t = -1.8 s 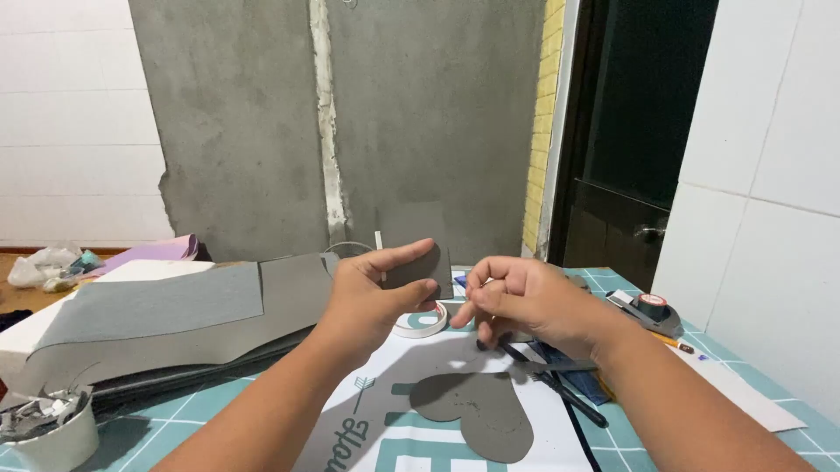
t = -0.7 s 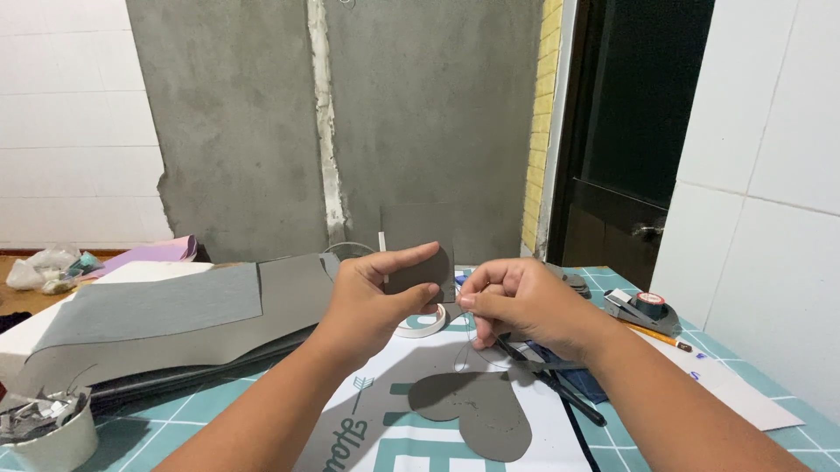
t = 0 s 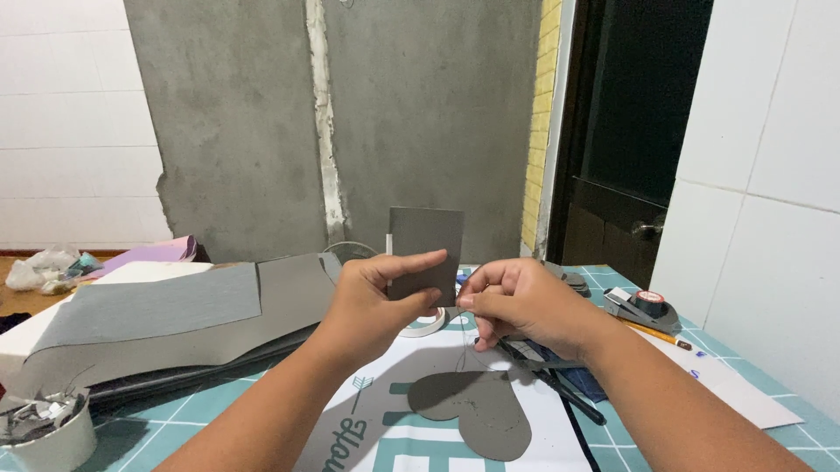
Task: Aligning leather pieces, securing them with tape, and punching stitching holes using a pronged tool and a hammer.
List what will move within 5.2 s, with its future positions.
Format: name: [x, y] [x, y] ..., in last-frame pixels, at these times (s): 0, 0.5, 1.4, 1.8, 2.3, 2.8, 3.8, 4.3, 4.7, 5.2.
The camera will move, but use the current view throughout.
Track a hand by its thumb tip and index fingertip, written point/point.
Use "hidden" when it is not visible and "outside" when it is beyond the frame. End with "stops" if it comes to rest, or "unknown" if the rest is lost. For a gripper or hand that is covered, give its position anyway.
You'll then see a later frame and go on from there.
gray rectangular taped leather piece: [424, 256] [455, 265] [442, 261] [414, 244] [429, 256] [433, 257] [433, 256] [436, 261] stops
sewing needle with thread: [455, 303] [455, 303] [459, 290] [512, 244] [466, 292] [471, 287] [589, 235] [538, 268] [478, 307] [511, 270]
left hand: [437, 301]/[442, 260] [439, 309]/[462, 283] [440, 304]/[456, 270] [429, 289]/[433, 246] [445, 296]/[447, 255] [455, 299]/[453, 256] [452, 305]/[453, 259] [454, 307]/[454, 262] stops
right hand: [465, 303]/[458, 305] [459, 303]/[455, 306] [454, 297]/[462, 274] [514, 250]/[518, 244] [464, 296]/[456, 288] [472, 294]/[471, 287] [598, 233]/[582, 236] [539, 229]/[525, 240] [482, 305]/[482, 305] [514, 266]/[511, 272]

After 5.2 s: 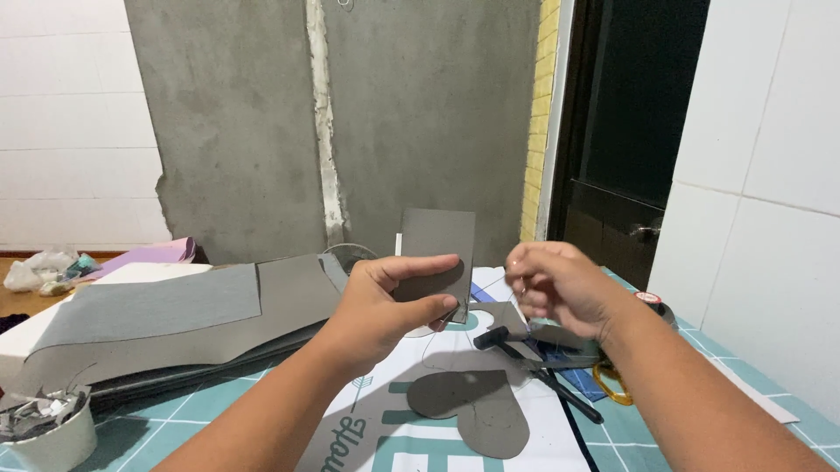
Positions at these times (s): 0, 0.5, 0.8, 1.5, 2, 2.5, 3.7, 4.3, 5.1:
gray rectangular taped leather piece: [437, 262] [438, 263] [438, 263] [442, 267] [438, 264] [440, 264] [448, 268] [460, 278] [458, 277]
sewing needle with thread: [509, 270] [616, 244] [591, 258] [507, 304] [548, 261] [585, 251] [516, 317] [527, 295] [527, 319]
left hand: [454, 309]/[456, 265] [453, 309]/[455, 264] [453, 308]/[455, 264] [456, 313]/[460, 271] [451, 309]/[455, 266] [452, 311]/[454, 266] [469, 331]/[467, 262] [480, 340]/[481, 268] [471, 344]/[479, 273]
right hand: [512, 266]/[509, 273] [620, 243]/[615, 250] [588, 242]/[584, 242] [506, 304]/[507, 307] [549, 257]/[545, 263] [589, 247]/[584, 254] [518, 314]/[513, 320] [533, 293]/[529, 296] [531, 318]/[529, 320]

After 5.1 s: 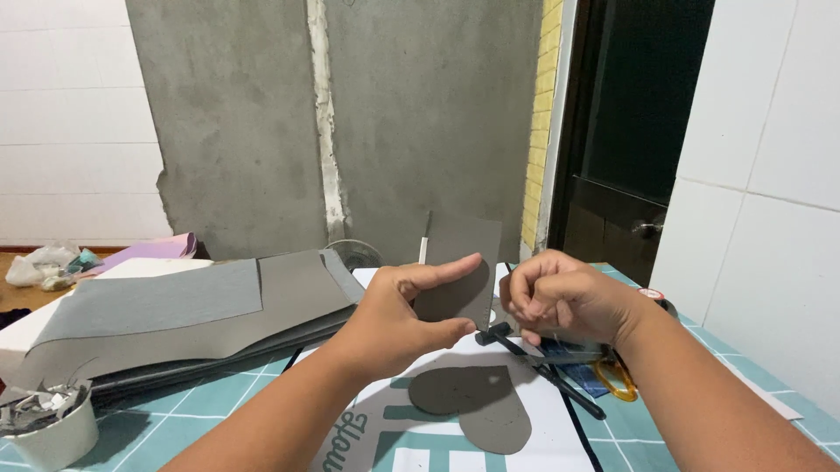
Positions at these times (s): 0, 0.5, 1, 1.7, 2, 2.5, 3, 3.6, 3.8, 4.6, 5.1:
gray rectangular taped leather piece: [459, 273] [471, 283] [464, 276] [471, 281] [474, 281] [467, 323] [466, 333] [448, 285] [448, 281] [452, 289] [431, 278]
sewing needle with thread: [528, 315] [530, 309] [539, 284] [500, 305] [496, 295] [504, 309] [508, 318] [531, 254] [512, 269] [478, 265] [474, 280]
left hand: [472, 340]/[480, 268] [482, 344]/[491, 278] [473, 335]/[479, 268] [482, 356]/[484, 252] [478, 328]/[488, 285] [454, 286]/[477, 292] [448, 282]/[474, 297] [420, 266]/[446, 261] [426, 267]/[449, 259] [420, 266]/[449, 263] [387, 266]/[407, 257]
right hand: [532, 314]/[530, 316] [530, 312]/[526, 314] [542, 285]/[535, 288] [497, 291]/[498, 296] [493, 282]/[495, 287] [495, 291]/[492, 303] [501, 312]/[500, 323] [523, 241]/[527, 252] [509, 254]/[517, 256] [486, 269]/[488, 268] [482, 285]/[476, 282]

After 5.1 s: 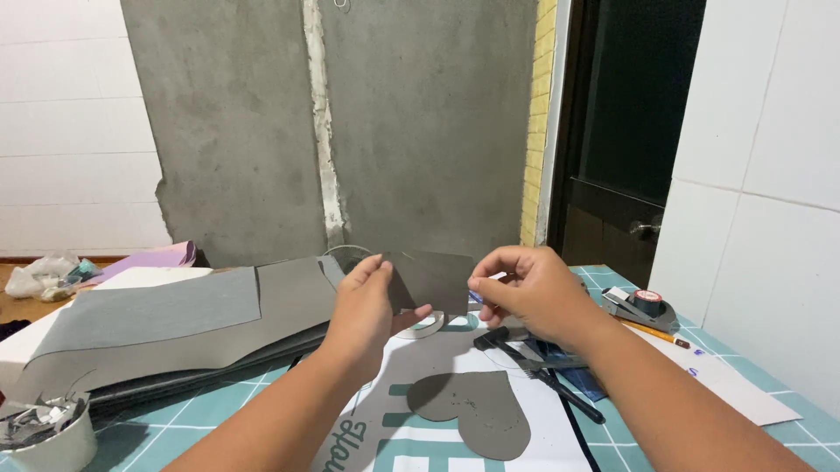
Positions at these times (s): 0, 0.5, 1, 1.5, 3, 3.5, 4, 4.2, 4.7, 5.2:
gray rectangular taped leather piece: [428, 283] [429, 296] [454, 306] [455, 315] [452, 300] [447, 266] [454, 256] [454, 257] [446, 265] [446, 270]
sewing needle with thread: [470, 285] [465, 290] [470, 253] [460, 303] [460, 293] [472, 296] [473, 299] [472, 300] [467, 299] [472, 292]
left hand: [384, 273]/[404, 263] [417, 271]/[417, 283] [434, 279]/[449, 288] [441, 288]/[457, 291] [439, 294]/[451, 291] [445, 291]/[465, 272] stops
right hand: [478, 290]/[472, 287] [473, 295]/[466, 296] [481, 255]/[471, 256] [464, 311]/[471, 320] [470, 295]/[471, 305] [464, 292]/[468, 296] [466, 299]/[463, 294] [465, 304]/[463, 294] [461, 304]/[479, 230] [487, 275]/[463, 267]

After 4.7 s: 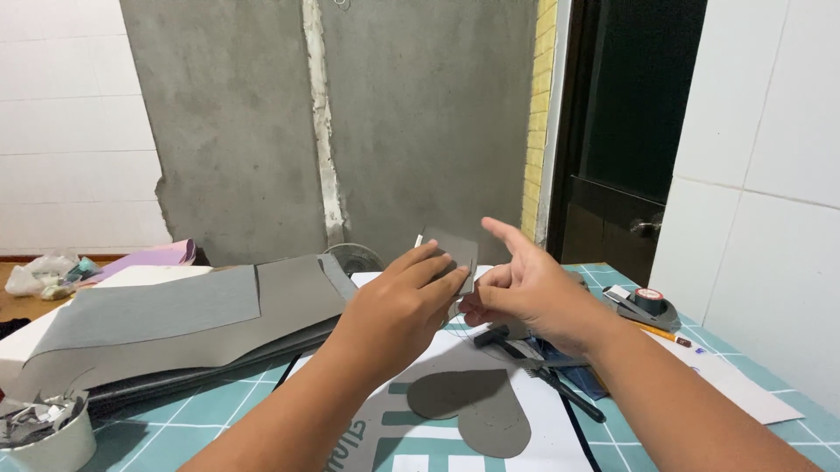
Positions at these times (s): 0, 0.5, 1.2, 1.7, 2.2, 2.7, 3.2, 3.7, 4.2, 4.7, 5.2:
gray rectangular taped leather piece: [448, 262] [447, 267] [445, 274] [432, 267] [444, 284] [432, 280] [432, 270] [434, 277] [432, 289] [420, 286] [400, 274]
sewing needle with thread: [469, 296] [474, 289] [481, 278] [467, 280] [481, 300] [475, 301] [468, 301] [459, 302] [461, 293] [493, 260] [511, 302]
left hand: [449, 293]/[465, 271] [451, 291]/[461, 271] [444, 278]/[439, 253] [422, 280]/[434, 260] [450, 306]/[454, 278] [448, 307]/[445, 273] [449, 305]/[450, 268] [459, 311]/[452, 273] [456, 325]/[446, 289] [435, 319]/[426, 282] [416, 303]/[404, 263]
right hand: [462, 302]/[480, 226] [489, 272]/[465, 264] [485, 281]/[468, 258] [496, 317]/[470, 237] [487, 304]/[494, 239] [482, 300]/[462, 252] [484, 298]/[477, 221] [460, 305]/[456, 296] [459, 295]/[463, 295] [493, 256]/[485, 258] [515, 303]/[515, 309]

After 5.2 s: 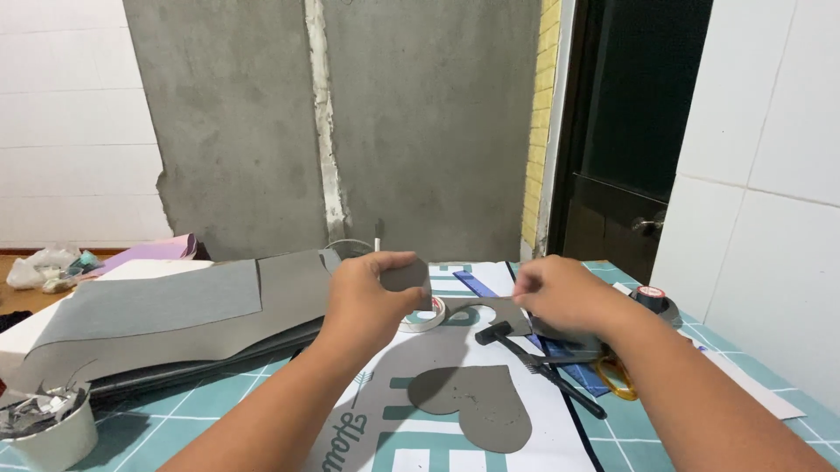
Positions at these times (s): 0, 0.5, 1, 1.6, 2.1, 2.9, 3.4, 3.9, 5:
gray rectangular taped leather piece: [404, 269] [420, 268] [436, 271] [425, 270] [411, 269] [439, 273] [423, 274] [399, 277] [427, 259]
sewing needle with thread: [514, 298] [477, 302] [468, 320] [546, 221] [526, 265] [466, 316] [518, 246] [625, 194] [513, 279]
left hand: [420, 297]/[408, 257] [430, 293]/[425, 254] [448, 304]/[445, 257] [436, 305]/[431, 260] [421, 308]/[414, 264] [445, 307]/[444, 263] [431, 309]/[427, 265] [387, 309]/[410, 274] [433, 297]/[436, 253]
right hand: [518, 299]/[518, 305] [481, 307]/[476, 309] [468, 323]/[461, 329] [559, 214]/[546, 208] [529, 261]/[525, 264] [474, 319]/[465, 325] [521, 242]/[512, 241] [629, 189]/[623, 183] [515, 291]/[515, 272]

